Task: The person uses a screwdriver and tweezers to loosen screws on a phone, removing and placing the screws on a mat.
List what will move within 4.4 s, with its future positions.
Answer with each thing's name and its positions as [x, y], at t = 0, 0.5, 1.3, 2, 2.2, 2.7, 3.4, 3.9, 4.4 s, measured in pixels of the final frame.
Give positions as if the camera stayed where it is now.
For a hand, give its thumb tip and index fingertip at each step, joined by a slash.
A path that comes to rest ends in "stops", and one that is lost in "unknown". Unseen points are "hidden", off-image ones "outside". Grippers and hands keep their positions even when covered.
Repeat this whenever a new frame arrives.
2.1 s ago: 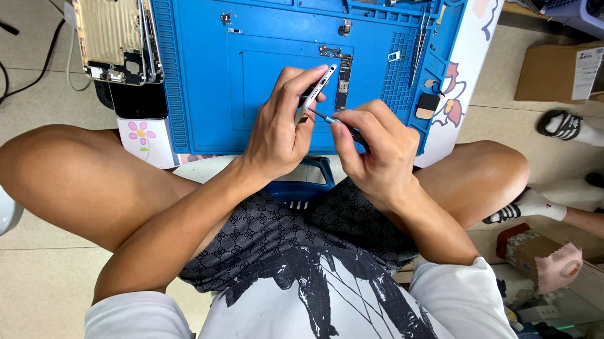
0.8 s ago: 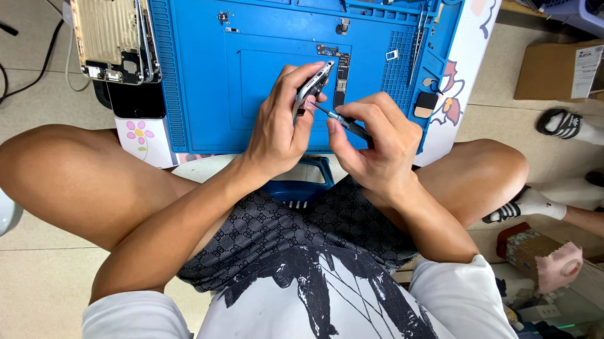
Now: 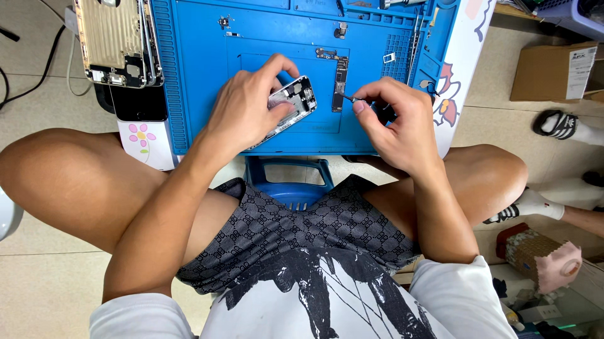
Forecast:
blue precision screwdriver: [374, 105] [373, 116] [364, 119] [349, 129] [349, 129] [348, 127] [385, 111] [354, 101] [347, 82]
left hand: [292, 109]/[294, 78] [289, 117]/[299, 85] [283, 113]/[285, 84] [288, 109]/[292, 86] [306, 111]/[306, 104] [320, 116]/[314, 117] [318, 120]/[312, 120] [288, 101]/[284, 83] [294, 82]/[290, 78]
right hand: [358, 101]/[356, 104] [359, 107]/[353, 112] [346, 113]/[346, 113] [338, 121]/[339, 122] [338, 121]/[340, 123] [338, 122]/[340, 123] [372, 100]/[373, 107] [350, 104]/[344, 94] [345, 87]/[348, 77]

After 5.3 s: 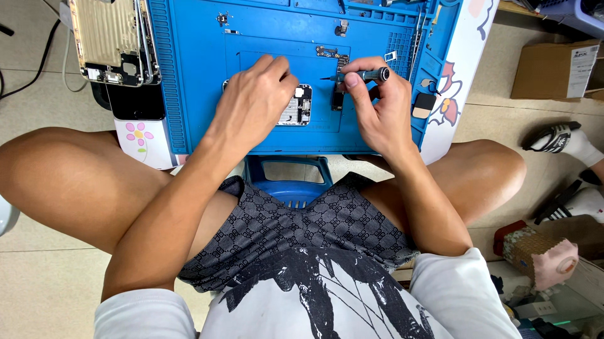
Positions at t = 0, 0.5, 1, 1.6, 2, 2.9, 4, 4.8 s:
blue precision screwdriver: [361, 76] [344, 84] [342, 84] [334, 80] [327, 78] [327, 86] stops
left hand: [271, 85]/[273, 94] [273, 85]/[272, 96] [287, 88]/[273, 98] [295, 93]/[281, 91] [292, 90]/[284, 94] stops
right hand: [350, 74]/[344, 72] [335, 82]/[330, 81] [333, 82]/[329, 80] [325, 80]/[333, 61] [314, 71]/[321, 60] [325, 78]/[326, 73] [323, 72]/[326, 75] [324, 82]/[319, 73]

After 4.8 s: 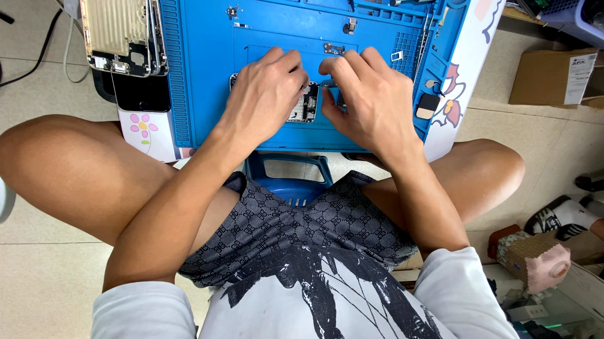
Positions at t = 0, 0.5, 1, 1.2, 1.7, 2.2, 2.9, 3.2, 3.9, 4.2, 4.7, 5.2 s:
blue precision screwdriver: [335, 86] [363, 81] [349, 82] [350, 82] [350, 82] [349, 82] [344, 84] [339, 84] [339, 84] [349, 80] [335, 81] [322, 56]
curved metal tweezers: [422, 47] [422, 47] [422, 47] [422, 47] [422, 47] [422, 47] [422, 47] [422, 47] [422, 47] [422, 47] [422, 47] [427, 29]
left hand: [299, 83]/[291, 89] [298, 88]/[291, 89] [294, 86]/[293, 88] [296, 86]/[293, 87] [297, 85]/[293, 88] [297, 83]/[292, 88] [297, 84]/[292, 89] [299, 83]/[292, 88] [300, 82]/[290, 88] [298, 84]/[292, 88] [334, 88]/[338, 79] [322, 75]/[325, 72]
right hand: [332, 80]/[328, 71] [361, 71]/[365, 71] [343, 74]/[344, 72] [343, 73]/[344, 71] [341, 73]/[344, 69] [343, 71]/[344, 69] [340, 72]/[340, 71] [342, 85]/[335, 74] [340, 81]/[336, 75] [348, 80]/[346, 67] [336, 73]/[343, 68] [418, 38]/[429, 39]

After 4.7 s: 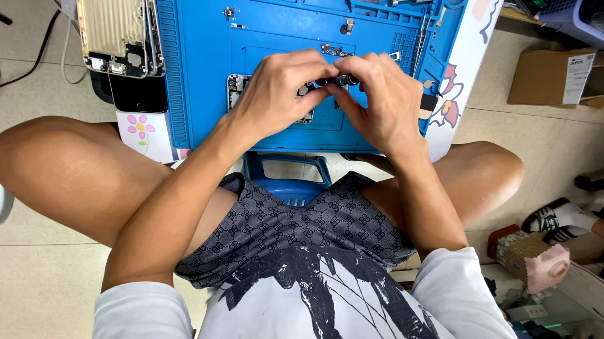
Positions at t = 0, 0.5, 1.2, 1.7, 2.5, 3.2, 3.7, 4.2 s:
blue precision screwdriver: [332, 81] [319, 57] [318, 57] [318, 62] [316, 61] [310, 64] stops
curved metal tweezers: [420, 45] [425, 29] [449, 60] [364, 107] [347, 110] [334, 116] stops
left hand: [332, 88]/[335, 79] [319, 75]/[322, 72] [318, 75]/[323, 73] [319, 78]/[321, 76] [316, 76]/[320, 76] [311, 79]/[315, 73] stops
right hand: [333, 74]/[340, 68] [416, 38]/[427, 39] [452, 59]/[474, 55] [355, 101]/[353, 94] [336, 104]/[336, 97] [324, 113]/[326, 107] stops

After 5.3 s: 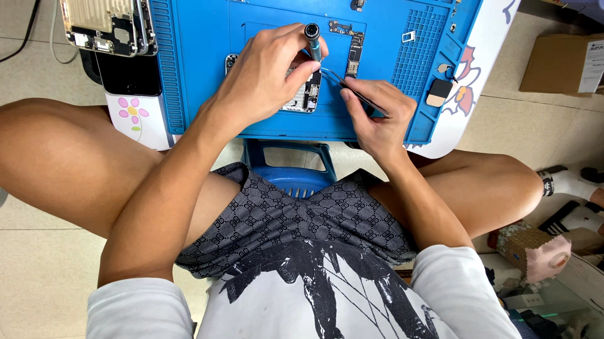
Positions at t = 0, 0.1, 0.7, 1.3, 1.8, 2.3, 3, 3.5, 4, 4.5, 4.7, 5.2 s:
blue precision screwdriver: [314, 44] [314, 45] [312, 46] [327, 57] [325, 51] [323, 53] [314, 41] [316, 38] [321, 42] [333, 59] [343, 80] [417, 69]
curved metal tweezers: [356, 93] [355, 94] [358, 93] [359, 93] [359, 94] [361, 94] [374, 89] [490, 28] [453, 21] [462, 25] stops
left hand: [320, 62]/[324, 55] [319, 62]/[324, 55] [317, 60]/[322, 58] [324, 70]/[314, 61] [341, 66]/[320, 61] [322, 65]/[326, 63] [346, 55]/[314, 51] [338, 48]/[329, 40] [338, 54]/[335, 42] [352, 70]/[362, 32] [354, 89]/[370, 56] [300, 116]/[297, 59]
right hand: [344, 88]/[344, 81] [345, 88]/[344, 82] [343, 87]/[343, 83] [342, 86]/[342, 82] [342, 86]/[341, 83] [343, 86]/[342, 82] [357, 79]/[355, 78] [485, 26]/[485, 6] [447, 37]/[447, 16] [348, 79]/[352, 68] [339, 83]/[342, 85] [382, 46]/[386, 40]

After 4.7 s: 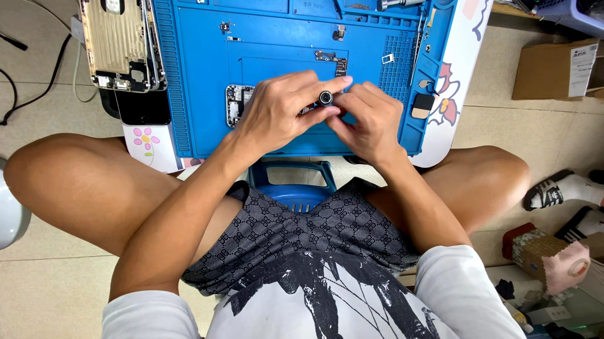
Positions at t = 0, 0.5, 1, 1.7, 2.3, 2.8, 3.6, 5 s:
opened silver phone housing: [264, 107] [272, 111] [270, 110] [303, 120] [298, 87] [280, 85] [309, 121] [304, 115]
blue precision screwdriver: [327, 100] [391, 86] [363, 96] [361, 94] [336, 114] [348, 110] [353, 116] [341, 125]
left hand: [336, 107]/[348, 78] [294, 135]/[287, 84] [301, 115]/[294, 86] [310, 96]/[312, 59] [291, 80]/[300, 51] [306, 76]/[314, 54] [308, 94]/[314, 71] [302, 96]/[319, 80]
right hand: [325, 103]/[329, 105] [358, 69]/[361, 64] [355, 75]/[341, 80] [371, 87]/[351, 83] [330, 124]/[322, 99] [335, 113]/[333, 92] [347, 116]/[332, 109] [333, 123]/[321, 117]

